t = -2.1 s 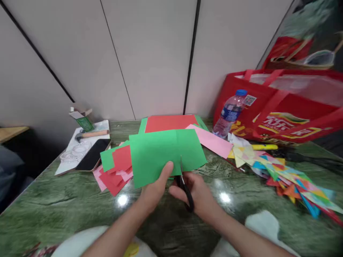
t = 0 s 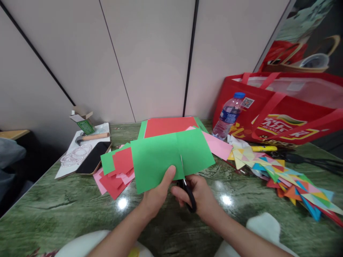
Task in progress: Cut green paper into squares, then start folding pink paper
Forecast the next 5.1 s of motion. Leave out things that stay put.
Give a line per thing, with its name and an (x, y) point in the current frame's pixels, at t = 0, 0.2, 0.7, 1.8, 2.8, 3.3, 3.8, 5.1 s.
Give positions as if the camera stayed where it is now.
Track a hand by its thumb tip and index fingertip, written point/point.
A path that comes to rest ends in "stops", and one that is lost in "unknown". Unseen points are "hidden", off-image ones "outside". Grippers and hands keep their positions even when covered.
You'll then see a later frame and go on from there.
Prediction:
black-handled scissors: (185, 186) (186, 186) (186, 187) (181, 192) (208, 161) (209, 161) (202, 163) (199, 166)
green paper sheet: (169, 158) (170, 159) (170, 159) (151, 156) (136, 141) (170, 160) (155, 149) (119, 157)
green paper square: hidden hidden hidden (180, 152) (181, 152) (184, 151) (167, 150) (128, 152)
green paper sheet: hidden hidden hidden hidden (170, 178) (170, 178) (170, 178) (171, 167)
left hand: (170, 168)/(165, 160) (171, 168)/(165, 160) (171, 168)/(164, 159) (161, 161)/(161, 159) (147, 147)/(154, 146) (170, 164)/(169, 159) (155, 155)/(151, 153) (146, 157)/(147, 156)
right hand: (167, 192)/(177, 190) (167, 191)/(178, 192) (168, 192)/(177, 189) (168, 202)/(171, 189) (193, 159)/(197, 154) (195, 158)/(198, 154) (189, 161)/(191, 156) (186, 166)/(190, 159)

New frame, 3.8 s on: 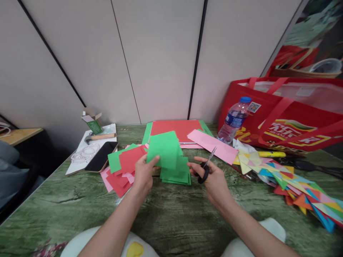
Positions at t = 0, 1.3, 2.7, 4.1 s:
black-handled scissors: (207, 166) (203, 169) (196, 179) (207, 165)
green paper sheet: (162, 149) (128, 155) stops
green paper square: (173, 151) (135, 152) (135, 152) hidden
green paper sheet: (176, 171) (176, 166) (177, 158) (166, 153)
left hand: (160, 156)/(157, 153) (152, 158)/(152, 157) (165, 158)/(168, 153) (171, 159)/(169, 155)
right hand: (193, 163)/(196, 158) (190, 168)/(195, 161) (192, 166)/(186, 171) (194, 163)/(198, 160)

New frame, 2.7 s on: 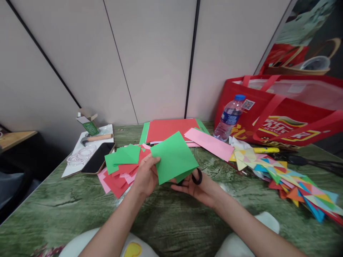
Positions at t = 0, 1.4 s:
black-handled scissors: (193, 177) (204, 163)
green paper sheet: (174, 157) (163, 153)
right hand: (189, 164)/(184, 169) (191, 162)/(195, 158)

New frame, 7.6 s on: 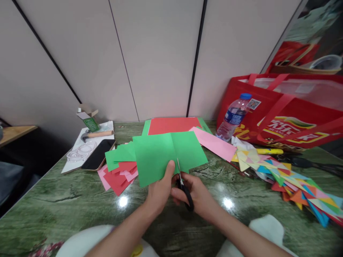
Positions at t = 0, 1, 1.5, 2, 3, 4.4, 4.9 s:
black-handled scissors: (183, 186) (185, 186) (186, 185) (186, 185) (182, 190) (202, 170) (184, 188)
green paper sheet: hidden hidden hidden (171, 158) (153, 143) (165, 148) (156, 148)
right hand: (168, 193)/(173, 187) (169, 192)/(178, 189) (171, 191)/(178, 189) (170, 190)/(177, 187) (168, 199)/(171, 193) (193, 162)/(190, 165) (173, 201)/(172, 188)

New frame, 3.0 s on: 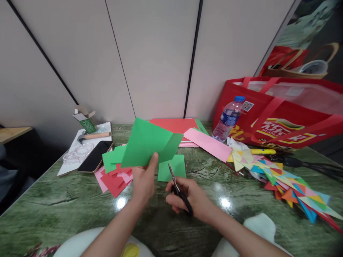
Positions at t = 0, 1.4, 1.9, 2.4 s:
black-handled scissors: (178, 191) (198, 170) (180, 189) (182, 188)
green paper sheet: (150, 144) (162, 149) (154, 149) (159, 152)
right hand: (164, 200)/(168, 194) (189, 163)/(187, 165) (169, 202)/(168, 189) (170, 200)/(170, 186)

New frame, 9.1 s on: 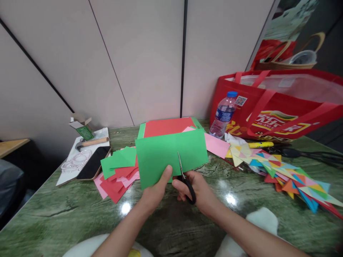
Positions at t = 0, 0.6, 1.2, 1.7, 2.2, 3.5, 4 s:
black-handled scissors: (185, 180) (182, 181) (179, 183) (175, 190) (187, 179) (196, 166) (197, 165)
green paper sheet: hidden (161, 152) (149, 149) (154, 150) (132, 158) stops
green paper square: hidden hidden (184, 152) (173, 149) (138, 155) stops
folded green paper: hidden (166, 177) (166, 177) (166, 177) (166, 177) (169, 167) (176, 160)
right hand: (171, 184)/(175, 184) (169, 185)/(175, 184) (166, 190)/(174, 187) (169, 197)/(173, 192) (174, 174)/(179, 171) (184, 165)/(188, 159) (185, 162)/(189, 159)

